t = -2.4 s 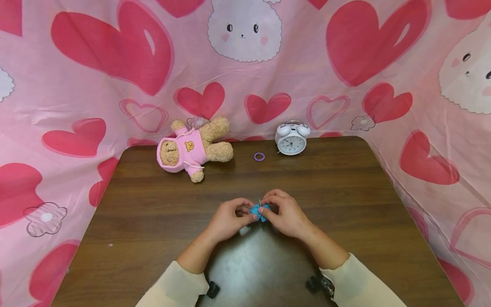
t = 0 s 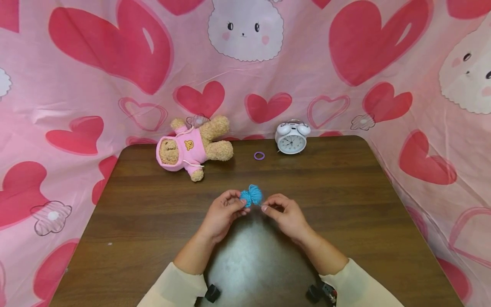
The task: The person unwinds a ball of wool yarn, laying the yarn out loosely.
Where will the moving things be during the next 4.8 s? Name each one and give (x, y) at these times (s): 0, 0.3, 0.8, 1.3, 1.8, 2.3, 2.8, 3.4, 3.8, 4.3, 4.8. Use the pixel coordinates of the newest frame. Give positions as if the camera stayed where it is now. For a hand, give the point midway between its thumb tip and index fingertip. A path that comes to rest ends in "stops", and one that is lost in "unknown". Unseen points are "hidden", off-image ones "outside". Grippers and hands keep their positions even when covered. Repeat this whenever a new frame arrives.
blue ball of wool yarn: (252, 196) (252, 205) (251, 212) (244, 197) (245, 200) (246, 210) (239, 201) (237, 209) (238, 210) (231, 202) (229, 202)
left hand: (243, 201) (244, 206) (245, 213) (236, 202) (236, 205) (238, 211) (230, 206) (228, 215) (228, 212) (227, 203) (226, 204)
right hand: (262, 209) (267, 205) (272, 202) (274, 204) (276, 202) (282, 197) (286, 198) (290, 196) (297, 191) (298, 194) (296, 197)

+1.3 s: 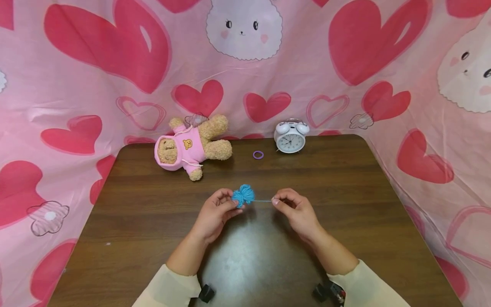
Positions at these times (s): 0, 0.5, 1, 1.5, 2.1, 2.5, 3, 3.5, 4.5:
blue ball of wool yarn: (243, 196) (244, 199) (245, 209) (238, 200) (236, 209) (237, 210) (230, 201) (228, 201) (216, 198)
left hand: (235, 202) (235, 204) (237, 210) (229, 205) (227, 214) (227, 212) (226, 202) (225, 203) (214, 193)
right hand: (273, 203) (275, 201) (281, 196) (285, 197) (289, 195) (296, 191) (297, 193) (295, 197) (305, 198)

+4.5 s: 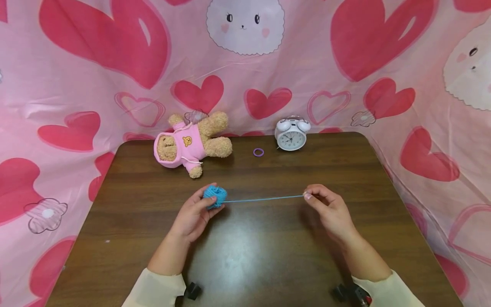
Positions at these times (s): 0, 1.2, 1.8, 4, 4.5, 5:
blue ball of wool yarn: (216, 197) (193, 196) (182, 194) (120, 202) (117, 203) (132, 198)
left hand: (214, 192) (191, 192) (174, 189) unknown
right hand: (306, 197) (338, 189) (346, 187) (393, 182) (390, 187) (384, 189)

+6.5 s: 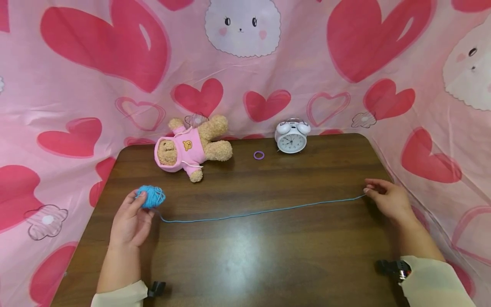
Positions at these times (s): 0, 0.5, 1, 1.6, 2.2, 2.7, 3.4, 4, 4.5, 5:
blue ball of wool yarn: (150, 197) (164, 193) (180, 190) (200, 187) (217, 184) (226, 183) (218, 181) (204, 184) (196, 188) (187, 190)
left hand: (139, 192) (154, 188) (171, 185) (191, 184) (210, 181) (219, 179) (211, 178) (196, 179) (187, 184) (177, 186)
right hand: (368, 186) (335, 181) (304, 184) (276, 187) (246, 199) (228, 206) (228, 208) (241, 211) (255, 206) (269, 202)

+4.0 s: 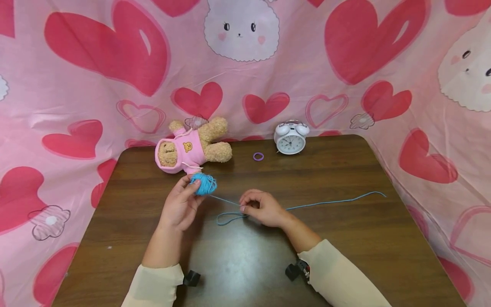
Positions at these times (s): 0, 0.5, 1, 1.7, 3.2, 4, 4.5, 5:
blue ball of wool yarn: (203, 184) (196, 188) (187, 190) (176, 194) (158, 197) (152, 195) (145, 199) (141, 199)
left hand: (196, 179) (187, 184) (177, 186) (166, 190) (146, 195) (139, 195) stops
right hand: (240, 211) (254, 206) (268, 203) (290, 198) (353, 190) (364, 193) (371, 195) (385, 192)

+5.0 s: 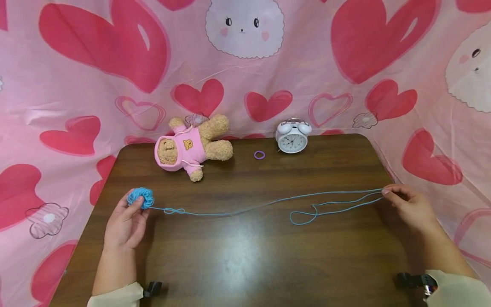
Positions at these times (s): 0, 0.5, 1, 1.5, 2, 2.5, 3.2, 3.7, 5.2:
blue ball of wool yarn: (140, 198) (133, 199) (135, 198) (138, 199) (144, 196) (156, 189) (178, 181) (194, 178) (215, 177)
left hand: (135, 194) (127, 196) (129, 195) (133, 195) (140, 193) (152, 185) (176, 177) (193, 174) (213, 174)
right hand: (387, 193) (394, 190) (396, 197) (402, 196) (392, 190) (357, 182) (306, 182) (274, 191) (224, 210)

